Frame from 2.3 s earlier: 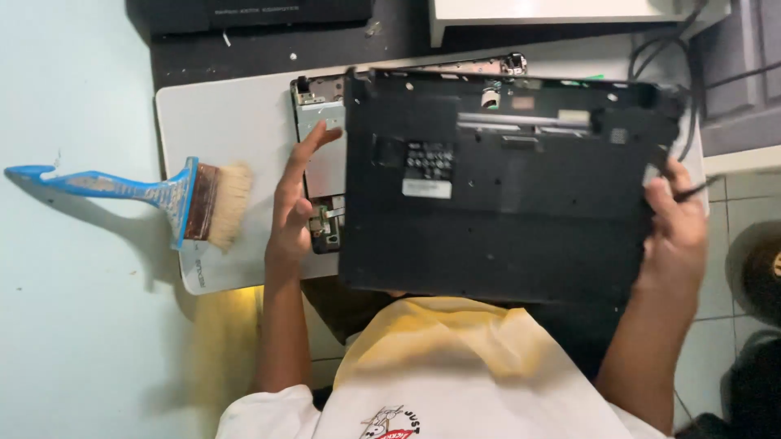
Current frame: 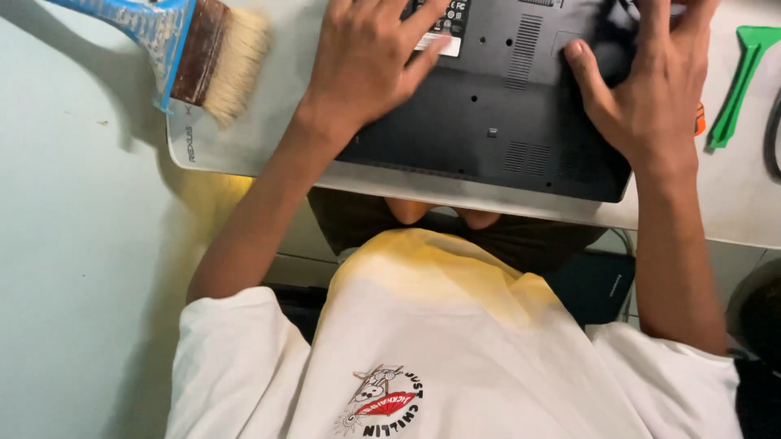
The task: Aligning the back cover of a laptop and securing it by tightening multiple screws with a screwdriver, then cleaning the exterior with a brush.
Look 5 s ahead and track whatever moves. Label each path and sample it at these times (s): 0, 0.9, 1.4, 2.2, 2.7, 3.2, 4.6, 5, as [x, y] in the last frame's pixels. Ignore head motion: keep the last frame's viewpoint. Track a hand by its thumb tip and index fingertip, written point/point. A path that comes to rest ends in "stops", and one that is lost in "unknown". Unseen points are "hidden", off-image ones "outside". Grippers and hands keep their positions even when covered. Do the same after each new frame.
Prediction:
black laptop back cover: [494, 79] [495, 110] [529, 94] stops
orange and black screwdriver: [699, 119] [699, 119] [699, 119] [716, 77] hidden hidden outside outside
black curved tweezers: hidden [636, 143] [775, 132] outside stops
left hand: [449, 32]/outside [449, 232]/[470, 150] [447, 227]/[461, 158] [447, 171]/[440, 104] [498, 75]/[477, 47] outside outside outside
right hand: [570, 39]/outside [620, 150]/[629, 117] [772, 139]/outside [676, 87]/[707, 70] [334, 313]/[372, 332] unknown

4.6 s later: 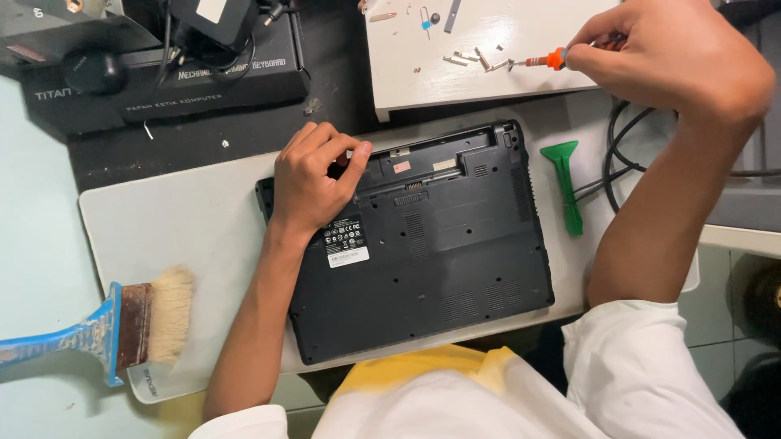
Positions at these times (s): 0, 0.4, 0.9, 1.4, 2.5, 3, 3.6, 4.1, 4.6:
orange and black screwdriver: [571, 55] [569, 39] [565, 42] [577, 42] [604, 60] [436, 208] [439, 203] [435, 202] [439, 168]
cluster of small black screws: [509, 63] [504, 45] [506, 48] [517, 48] [512, 75] [393, 238] [390, 223] [377, 221] [380, 181]
left hand: [364, 142]/[360, 157] [365, 142]/[360, 157] [483, 89]/[465, 82] [501, 52]/[493, 51] [466, 80]/[469, 78] [353, 203]/[365, 193] [392, 229]/[390, 214] [377, 228]/[383, 213] [355, 168]/[364, 159]
right hand: [583, 57]/[579, 83] [582, 42]/[577, 56] [561, 41]/[569, 60] [563, 37]/[575, 57] [602, 62]/[579, 66] [442, 202]/[440, 198] [438, 203]/[434, 197] [435, 199]/[429, 190] [434, 169]/[430, 157]

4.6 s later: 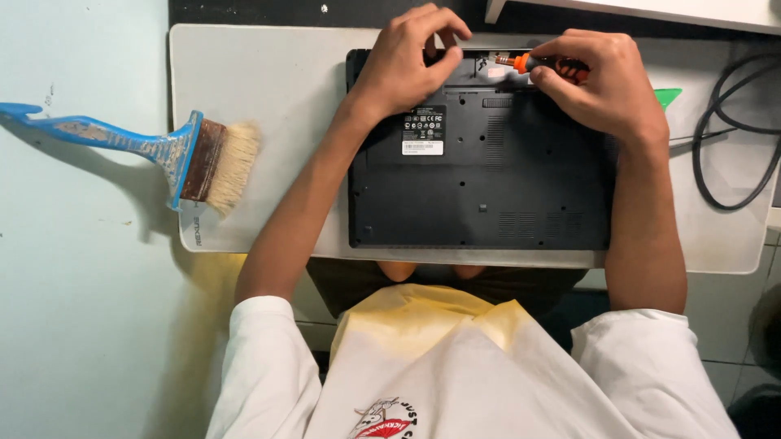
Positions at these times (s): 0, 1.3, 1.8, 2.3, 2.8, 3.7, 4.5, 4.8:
orange and black screwdriver: [543, 66] [575, 59] [553, 66] [538, 70] [540, 68] [538, 51] [461, 15] outside
left hand: [456, 48]/[468, 39] [474, 66]/[488, 46] [471, 62]/[483, 47] [473, 57]/[488, 45] [475, 63]/[490, 43] [474, 43]/[489, 25] [339, 55]/[349, 49] [337, 56]/[352, 52]
right hand: [532, 72]/[529, 61] [568, 61]/[566, 52] [544, 69]/[539, 56] [531, 74]/[525, 60] [533, 72]/[528, 56] [531, 56]/[544, 23] [461, 15]/outside outside

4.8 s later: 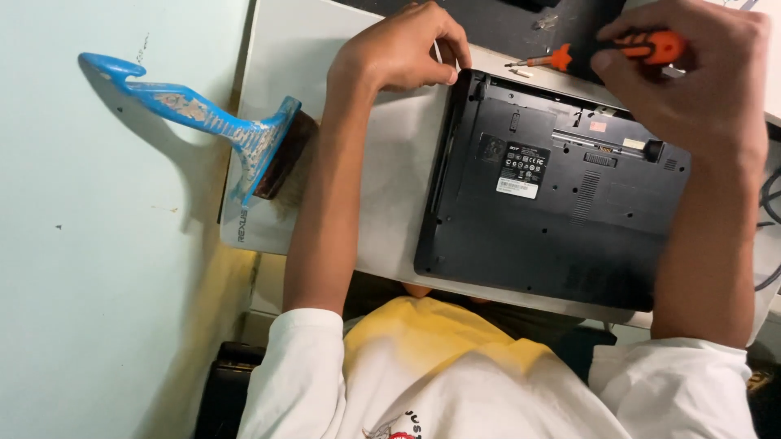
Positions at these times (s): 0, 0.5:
orange and black screwdriver: [592, 55] [528, 46]
right hand: [599, 52]/[609, 38] [532, 48]/[528, 34]

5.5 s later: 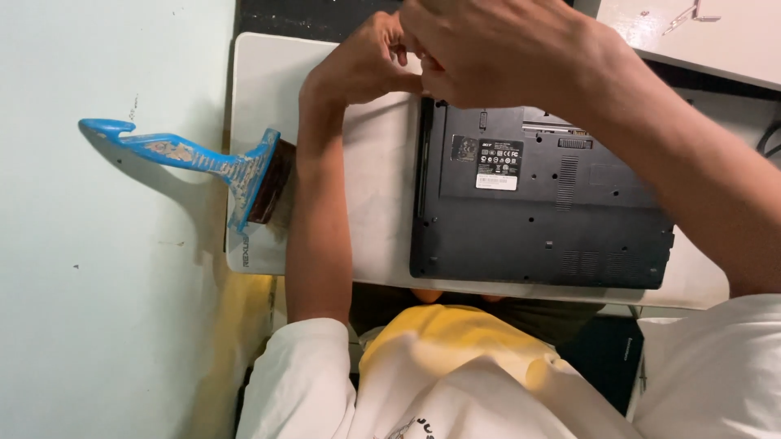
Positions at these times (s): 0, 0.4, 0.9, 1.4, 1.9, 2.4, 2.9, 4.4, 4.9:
orange and black screwdriver: [430, 63] [439, 57] [551, 64] [657, 70] [616, 102] [630, 100] [634, 103] [698, 87] [679, 80]
left hand: [431, 85]/[421, 76] [446, 89]/[448, 67] [408, 77]/[415, 94] [469, 48]/[460, 62] [537, 81]/[538, 83] [562, 102]/[566, 91] [558, 111]/[556, 102] [559, 108]/[551, 105] [556, 105]/[548, 105]
right hand: [420, 43]/[449, 45] [433, 75]/[442, 56] [436, 61]/[468, 67] [637, 84]/[663, 73] [600, 103]/[619, 96] [612, 99]/[632, 92] [615, 103]/[632, 94] [703, 95]/[704, 86] [676, 87]/[684, 73]

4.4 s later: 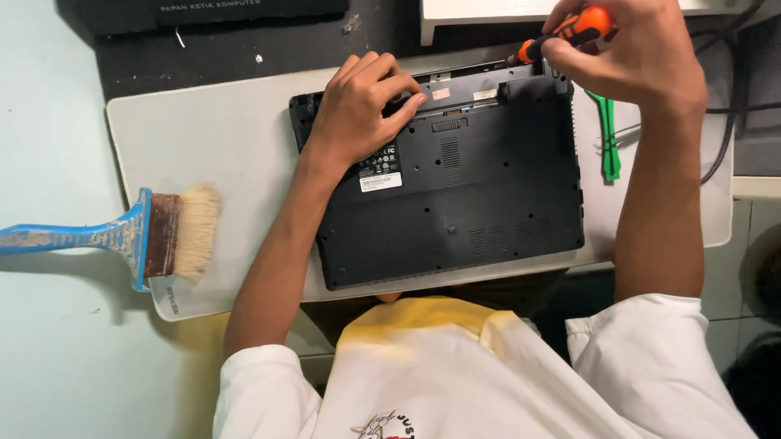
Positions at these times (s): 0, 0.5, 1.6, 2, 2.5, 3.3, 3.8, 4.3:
orange and black screwdriver: [553, 39] [533, 36] [551, 45] [544, 55] [532, 64] [544, 53] [541, 57] [566, 49]
left hand: [421, 95]/[413, 94] [419, 93]/[411, 95] [475, 74]/[474, 67] [473, 74]/[471, 73] [469, 76]/[461, 74] [470, 81]/[475, 57] [471, 85]/[482, 68] [467, 87]/[483, 68]
right hand: [559, 46]/[558, 36] [532, 45]/[537, 27] [560, 50]/[558, 32] [545, 61]/[552, 43] [537, 76]/[537, 55] [539, 45]/[554, 39] [538, 48]/[551, 41] [564, 41]/[579, 37]

